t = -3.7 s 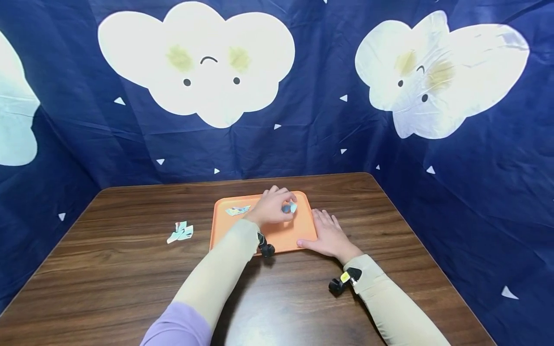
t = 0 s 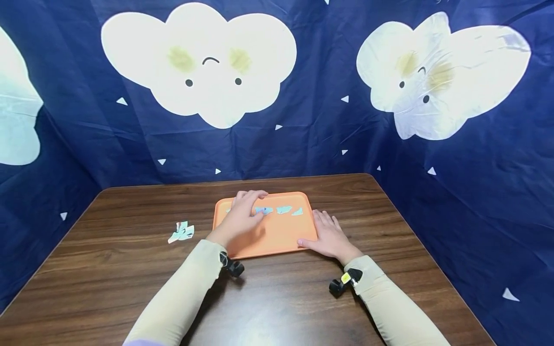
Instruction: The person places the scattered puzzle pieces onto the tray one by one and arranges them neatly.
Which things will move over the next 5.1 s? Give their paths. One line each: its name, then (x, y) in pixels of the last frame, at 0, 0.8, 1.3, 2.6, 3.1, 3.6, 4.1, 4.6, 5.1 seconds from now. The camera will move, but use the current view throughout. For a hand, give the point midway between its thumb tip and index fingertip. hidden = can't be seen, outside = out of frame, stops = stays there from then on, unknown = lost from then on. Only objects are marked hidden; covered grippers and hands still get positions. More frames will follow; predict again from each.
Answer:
pale blue puzzle piece: (175, 236) (175, 236) (175, 236) (176, 236) (180, 234) (199, 230) (214, 226) (227, 223) (238, 224)
left hand: (258, 203) (204, 220) (168, 234) (167, 234) (169, 233) (189, 227) (207, 224) (219, 219) (231, 218)

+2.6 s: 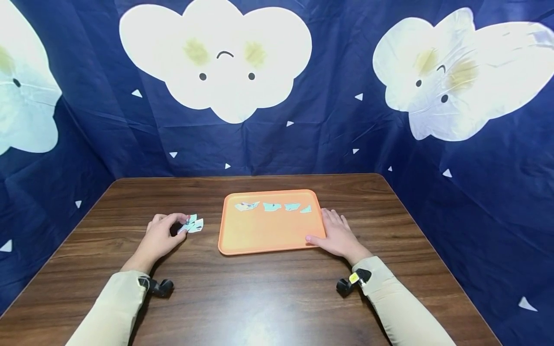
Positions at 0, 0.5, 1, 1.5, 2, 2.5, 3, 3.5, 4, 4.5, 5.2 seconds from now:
pale blue puzzle piece: (185, 229) (189, 227) (208, 224) (223, 220) (236, 218) (247, 219) stops
left hand: (176, 226) (179, 225) (198, 221) (216, 218) (228, 213) (240, 213) (242, 214) (227, 210) (198, 212) (182, 214) (179, 213)

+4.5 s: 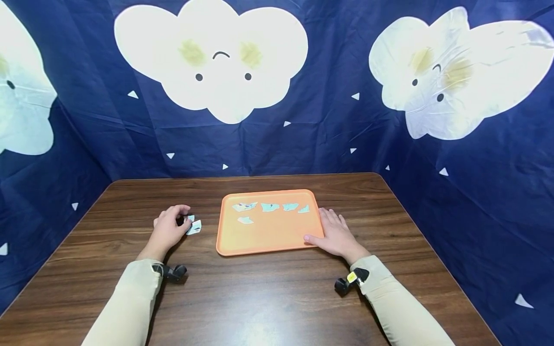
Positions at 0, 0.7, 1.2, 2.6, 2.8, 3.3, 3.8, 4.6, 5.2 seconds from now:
light blue puzzle piece with red stripe: (190, 219) (186, 218) (186, 218) (196, 212) (201, 212) (218, 213) (234, 214) (256, 216) (261, 218)
left hand: (180, 215) (176, 214) (178, 214) (188, 208) (193, 209) (212, 210) (227, 210) (251, 211) (257, 213)

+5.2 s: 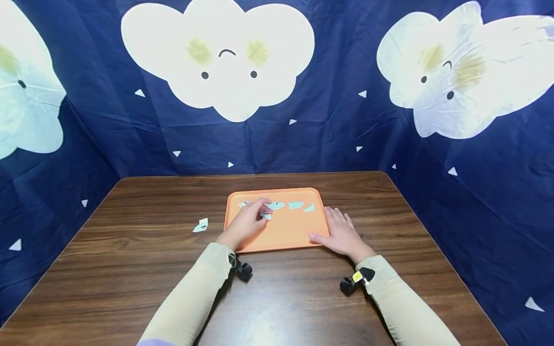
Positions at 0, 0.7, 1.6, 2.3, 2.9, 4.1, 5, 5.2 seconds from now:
light blue puzzle piece with dark mark: (201, 226) (201, 226) hidden (201, 225) (204, 221) (257, 210) (280, 213) (283, 213)
left hand: (262, 211) (260, 209) (212, 213) (194, 220) (197, 217) (253, 206) (279, 209) (281, 211)

